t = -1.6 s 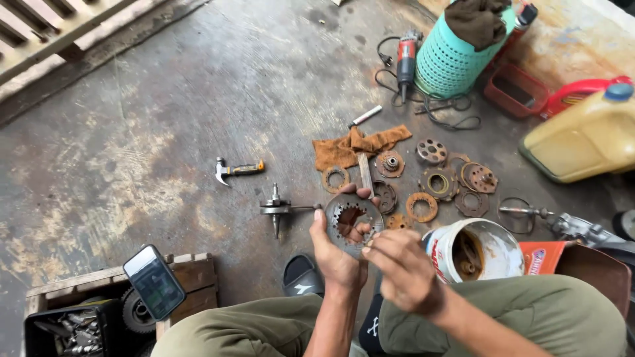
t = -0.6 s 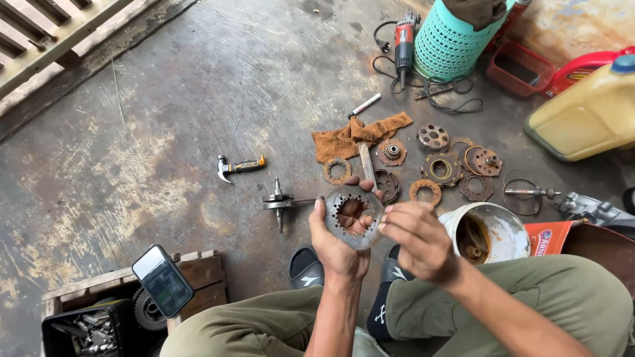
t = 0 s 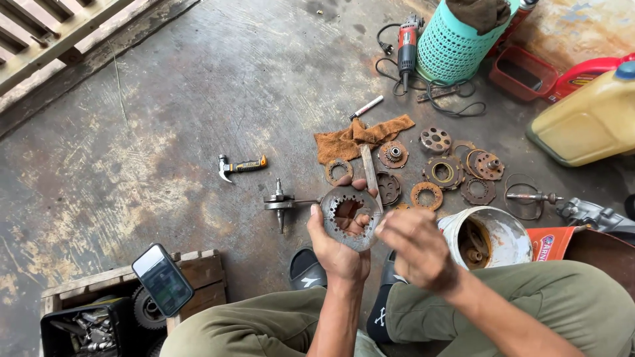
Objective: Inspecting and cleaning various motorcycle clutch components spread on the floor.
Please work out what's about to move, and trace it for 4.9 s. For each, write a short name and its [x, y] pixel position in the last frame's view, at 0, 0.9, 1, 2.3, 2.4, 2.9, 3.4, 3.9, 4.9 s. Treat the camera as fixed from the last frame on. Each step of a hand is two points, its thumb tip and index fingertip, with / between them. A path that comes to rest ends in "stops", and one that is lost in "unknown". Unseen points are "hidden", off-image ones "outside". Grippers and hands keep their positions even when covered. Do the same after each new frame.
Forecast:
small folded piece of sandpaper: [379, 224] [371, 234] [375, 224] [376, 220] [369, 234] [373, 224] [372, 228] [415, 203] [380, 209]
left hand: [315, 206]/[346, 177] [306, 209]/[336, 177] [300, 211]/[334, 178] [316, 230]/[337, 184] [311, 228]/[334, 182] [314, 230]/[336, 186] [312, 227]/[338, 178] [299, 211]/[336, 169] [313, 206]/[340, 175]
right hand: [392, 237]/[378, 232] [382, 246]/[368, 238] [389, 241]/[372, 231] [381, 236]/[376, 221] [374, 252]/[370, 236] [378, 240]/[374, 225] [374, 241]/[368, 233] [412, 210]/[406, 187] [380, 235]/[375, 208]

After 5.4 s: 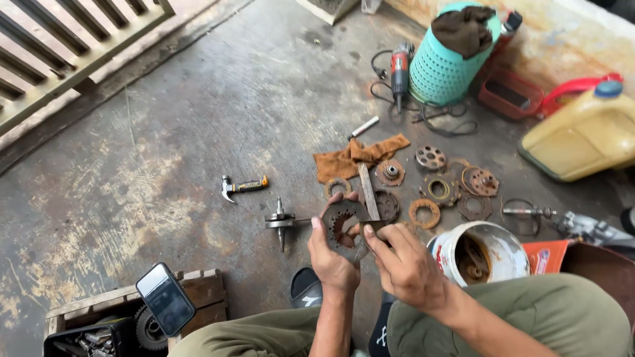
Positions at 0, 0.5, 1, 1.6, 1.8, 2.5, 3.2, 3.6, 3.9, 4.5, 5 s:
small folded piece of sandpaper: [371, 227] [368, 231] [368, 234] [370, 224] [371, 235] [370, 214] [375, 218] [377, 227] [378, 234] [377, 223] [378, 228]
right hand: [374, 250]/[364, 230] [373, 253]/[362, 233] [373, 256]/[360, 236] [373, 236]/[363, 224] [374, 252]/[364, 236] [374, 237]/[363, 221] [375, 232]/[362, 219] [377, 244]/[364, 231] [378, 251]/[366, 236] [380, 237]/[371, 222] [381, 246]/[371, 228]

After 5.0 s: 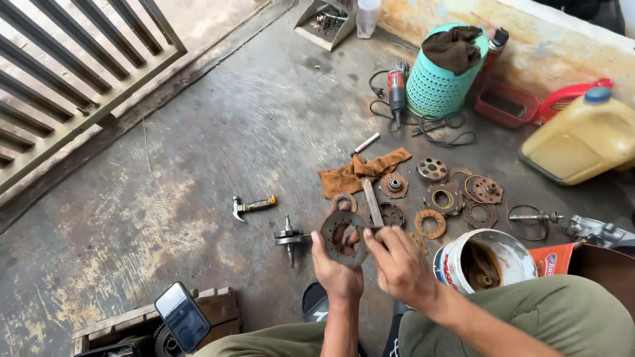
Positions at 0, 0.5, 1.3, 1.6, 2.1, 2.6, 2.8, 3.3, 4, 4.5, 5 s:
grey steel clutch plate with inner teeth: [344, 239] [339, 235] [340, 233] [338, 233] [335, 233] [335, 231] [334, 231] [333, 235] [333, 234] [334, 235] [337, 237]
small folded piece of sandpaper: [372, 231] [363, 244] [368, 233] [366, 241] [361, 250] [361, 240] [360, 249] [358, 250] [357, 253] [357, 250] [363, 247]
left hand: [315, 235]/[333, 208] [304, 230]/[326, 205] [308, 232]/[328, 204] [305, 232]/[325, 203] [304, 233]/[322, 204] [304, 236]/[319, 204] stops
right hand: [377, 248]/[365, 231] [367, 261]/[358, 251] [374, 248]/[363, 233] [369, 252]/[359, 242] [365, 269]/[355, 250] [367, 256]/[357, 241] [362, 265]/[354, 249] [365, 259]/[356, 253] [362, 271]/[351, 253] [365, 262]/[354, 257] [368, 257]/[355, 253]

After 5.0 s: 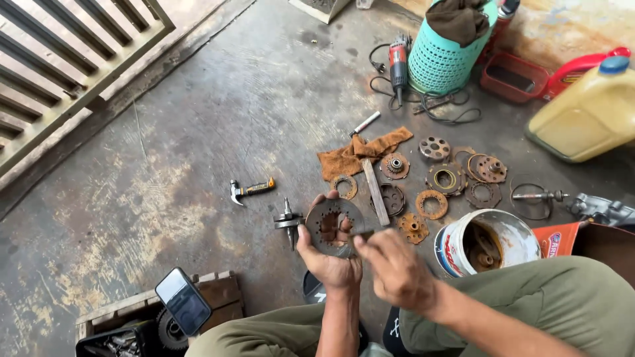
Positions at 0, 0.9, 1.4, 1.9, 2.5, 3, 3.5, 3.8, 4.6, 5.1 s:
grey steel clutch plate with inner teeth: [335, 227] [350, 222] [353, 222] [355, 222] [359, 220] [362, 217] [368, 206] [375, 192] [369, 194] [341, 213]
small folded piece of sandpaper: [362, 238] [384, 232] [383, 237] [386, 238] [385, 243] hidden hidden hidden [394, 214] [395, 203]
left hand: [298, 228]/[317, 197] [309, 215]/[337, 183] [314, 215]/[346, 187] [315, 212]/[349, 186] [320, 211]/[352, 185] [323, 204]/[355, 177] [313, 201]/[353, 175] [385, 215]/[362, 195] [348, 202]/[352, 199] [311, 205]/[321, 205]
right hand: [366, 249]/[354, 244] [390, 229]/[377, 232] [370, 236]/[376, 238] [369, 239]/[378, 246] [366, 233]/[364, 239] [389, 222]/[372, 209] [391, 217]/[380, 222] [395, 204]/[390, 219] [398, 206]/[393, 220] [405, 213]/[400, 188]

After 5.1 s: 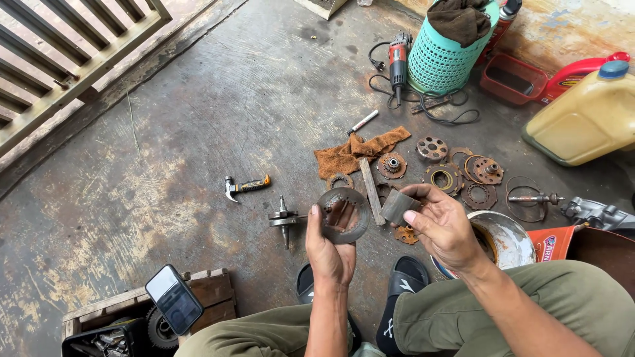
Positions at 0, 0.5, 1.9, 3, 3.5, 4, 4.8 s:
grey steel clutch plate with inner teeth: [342, 215] [363, 216] [374, 229] [361, 238] [368, 230] [358, 220] [345, 219]
small folded piece of sandpaper: [399, 207] [399, 209] [392, 202] [357, 211] [402, 186] [401, 194] [375, 217]
left hand: [312, 207]/[322, 206] [326, 214]/[366, 208] [335, 212]/[369, 195] [346, 216]/[359, 227] [334, 215]/[376, 199] [320, 208]/[349, 185] [319, 214]/[344, 186]
right hand: [409, 217]/[404, 191] [409, 218]/[409, 201] [407, 208]/[399, 191] [366, 232]/[355, 224] [412, 193]/[402, 181] [412, 196]/[411, 187] [369, 240]/[369, 214]

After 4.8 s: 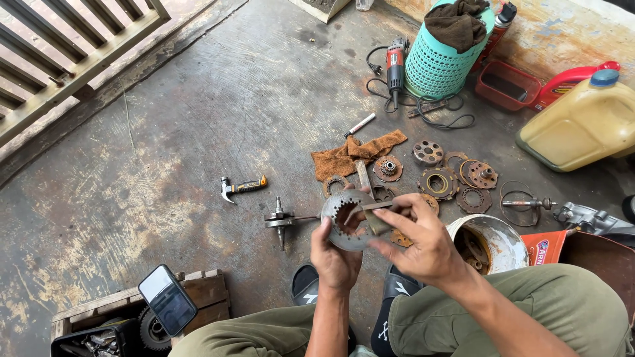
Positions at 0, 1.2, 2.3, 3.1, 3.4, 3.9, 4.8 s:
grey steel clutch plate with inner teeth: [348, 219] [335, 224] [342, 227] [339, 223] [344, 225] [349, 224] [351, 220]
small folded piece of sandpaper: [378, 217] [352, 224] [359, 219] [360, 231] [363, 230] [371, 228] [378, 210]
left hand: [322, 214]/[347, 186] [304, 221]/[324, 192] [307, 221]/[331, 192] [304, 217]/[325, 189] [306, 218]/[331, 191] [311, 218]/[335, 192] [326, 209]/[335, 188]
right hand: [373, 240]/[372, 214] [356, 243]/[353, 209] [363, 230]/[354, 223] [369, 251]/[359, 228] [369, 243]/[364, 236] [377, 241]/[370, 237] [387, 224]/[380, 216]

